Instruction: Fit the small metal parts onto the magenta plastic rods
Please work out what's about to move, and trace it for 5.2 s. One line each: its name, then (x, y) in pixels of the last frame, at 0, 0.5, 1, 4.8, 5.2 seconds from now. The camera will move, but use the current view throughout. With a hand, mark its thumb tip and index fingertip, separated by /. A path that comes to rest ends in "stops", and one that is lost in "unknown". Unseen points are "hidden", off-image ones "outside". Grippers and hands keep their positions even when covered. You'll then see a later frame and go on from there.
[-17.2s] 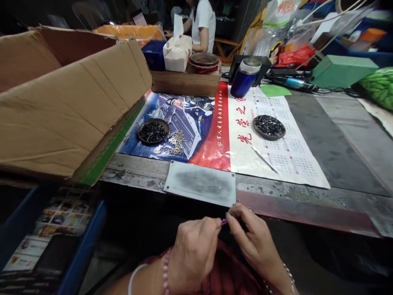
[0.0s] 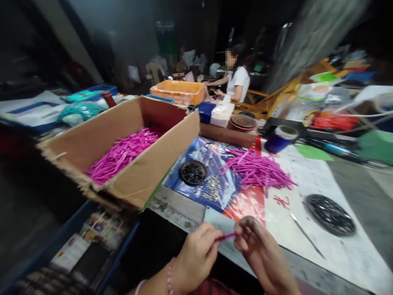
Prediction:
magenta plastic rod: (227, 237) (215, 242) (204, 247) hidden outside

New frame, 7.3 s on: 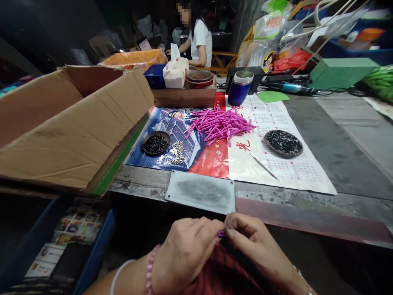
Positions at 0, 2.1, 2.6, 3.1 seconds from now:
magenta plastic rod: (220, 234) (219, 214) (230, 214) (242, 213)
right hand: (224, 226)/(237, 240) (232, 206)/(223, 203) unknown

